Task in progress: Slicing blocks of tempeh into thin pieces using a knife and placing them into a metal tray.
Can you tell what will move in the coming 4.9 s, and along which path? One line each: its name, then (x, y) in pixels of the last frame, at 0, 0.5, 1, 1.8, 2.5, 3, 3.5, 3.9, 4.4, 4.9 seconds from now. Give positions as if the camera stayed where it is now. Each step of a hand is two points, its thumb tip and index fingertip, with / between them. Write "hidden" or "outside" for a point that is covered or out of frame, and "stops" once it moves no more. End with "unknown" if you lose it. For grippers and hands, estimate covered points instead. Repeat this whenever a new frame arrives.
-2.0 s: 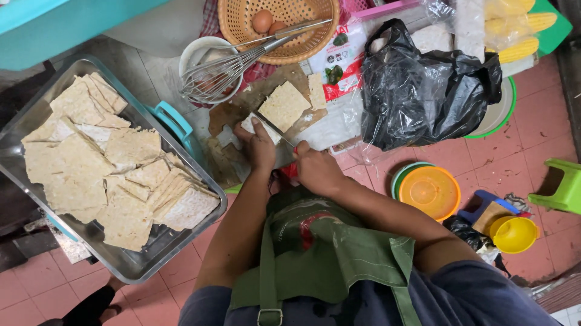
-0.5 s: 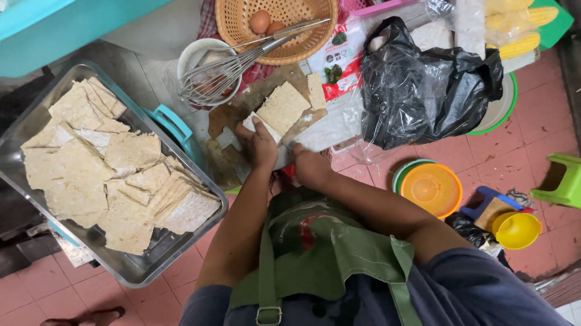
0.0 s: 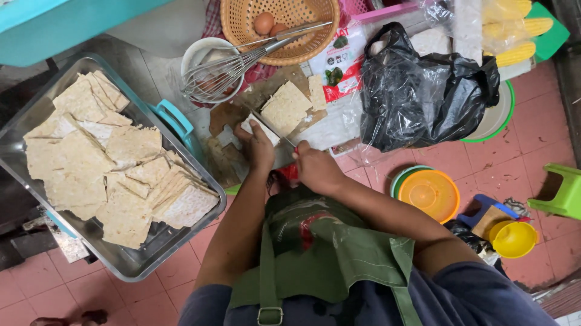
right hand: (295, 155)/(303, 153) (289, 154)/(298, 149) (283, 152)/(288, 146) (291, 172)/(291, 150) (292, 156)/(299, 153) (293, 159)/(302, 155) (294, 168)/(298, 153) (292, 178)/(295, 154) (290, 174)/(290, 150) (290, 149)/(296, 145)

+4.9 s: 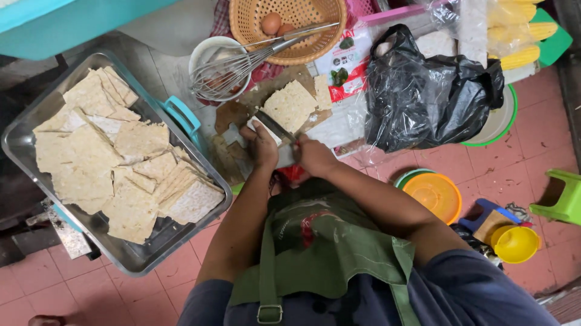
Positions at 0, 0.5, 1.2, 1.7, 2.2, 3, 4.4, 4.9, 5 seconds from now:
red-handled kitchen knife: (286, 135) (286, 143) (284, 137) (287, 140) (289, 147) (288, 130) (271, 117) (283, 130) (285, 127)
tempeh block: (264, 130) (265, 132) (266, 130) (266, 131) (267, 132) (268, 132) (272, 146) (265, 143) (267, 142)
left hand: (255, 122)/(250, 126) (256, 122)/(250, 125) (257, 122)/(254, 129) (256, 122)/(252, 128) (257, 122)/(253, 128) (258, 122)/(248, 121) (254, 134)/(256, 135) stops
right hand: (294, 148)/(301, 145) (295, 158)/(304, 155) (293, 160)/(296, 148) (298, 174)/(301, 154) (297, 178)/(301, 155) (296, 157)/(300, 138) (276, 145)/(283, 142) (292, 149)/(294, 143) (293, 149)/(295, 141)

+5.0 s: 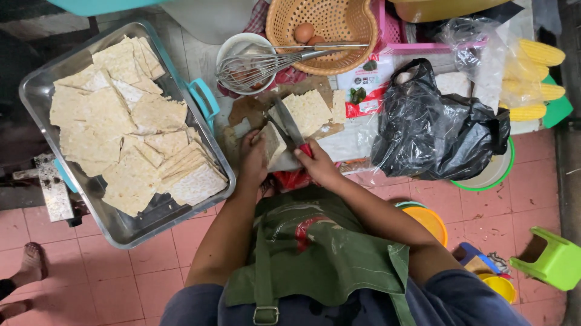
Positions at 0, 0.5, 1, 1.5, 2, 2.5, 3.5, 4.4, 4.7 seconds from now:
red-handled kitchen knife: (292, 129) (288, 128) (291, 145) (287, 160) (290, 161) (286, 158) (285, 164) (283, 168) (282, 169)
left hand: (262, 135)/(260, 130) (269, 141)/(250, 130) (265, 143)/(252, 128) (268, 144)/(260, 125) (267, 146)/(259, 127) (268, 146)/(258, 127) (261, 150)/(248, 132) stops
right hand: (296, 152)/(299, 145) (293, 150)/(295, 144) (303, 160)/(310, 156) (296, 173)/(298, 176) (297, 172)/(298, 179) (291, 171)/(296, 174) (288, 173)/(294, 176) (288, 178)/(290, 178) (288, 180)/(290, 184)

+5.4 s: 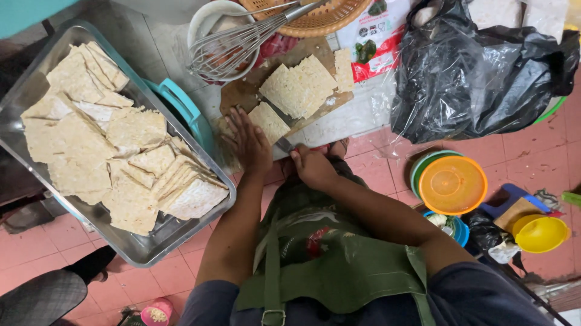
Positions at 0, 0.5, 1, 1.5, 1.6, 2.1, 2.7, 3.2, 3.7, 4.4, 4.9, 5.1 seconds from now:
red-handled kitchen knife: (284, 144) (279, 146) (280, 149) (283, 150) (281, 150) (339, 149) (357, 76) (357, 76) (357, 76) (360, 77) (311, 134) (298, 136)
tempeh block: (266, 123) (266, 123) (266, 122) (268, 118) (268, 118) (278, 116) (275, 116) (262, 106) (267, 106) (274, 119) (260, 118) (260, 119)
left hand: (257, 126)/(239, 108) (259, 127)/(238, 109) (259, 126)/(237, 110) (261, 123)/(239, 106) (263, 123)/(240, 106) (294, 132)/(261, 99) (283, 139)/(257, 94) (273, 119)/(233, 81) (248, 106)/(240, 87) (291, 132)/(272, 102) (276, 129)/(267, 122) (281, 133)/(271, 126)
right hand: (293, 152)/(297, 153) (284, 152)/(288, 155) (286, 157)/(292, 156) (290, 157)/(296, 156) (285, 153)/(289, 154) (355, 157)/(364, 153) (321, 119)/(317, 104) (271, 101)/(273, 89) (278, 107)/(280, 92) (379, 96)/(380, 77) (336, 146)/(334, 137) (313, 141)/(311, 131)

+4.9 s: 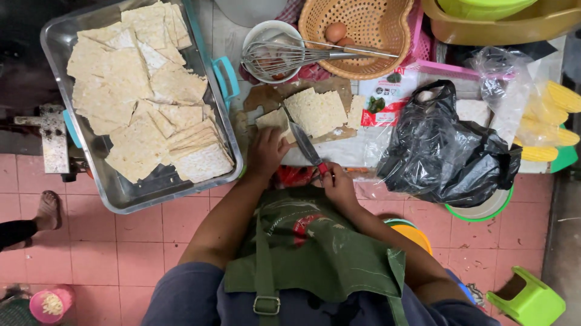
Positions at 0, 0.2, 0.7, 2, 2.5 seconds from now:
red-handled kitchen knife: (311, 153) (299, 152) (286, 158) (377, 109) (377, 109)
left hand: (284, 140)/(280, 131) (286, 145)/(281, 136) (269, 132)/(256, 114) (279, 133)/(256, 115) (285, 134)/(275, 118)
right hand: (326, 172)/(326, 165) (309, 163)/(308, 155) (289, 160)/(289, 155) (339, 129)/(342, 121) (301, 108)/(322, 92)

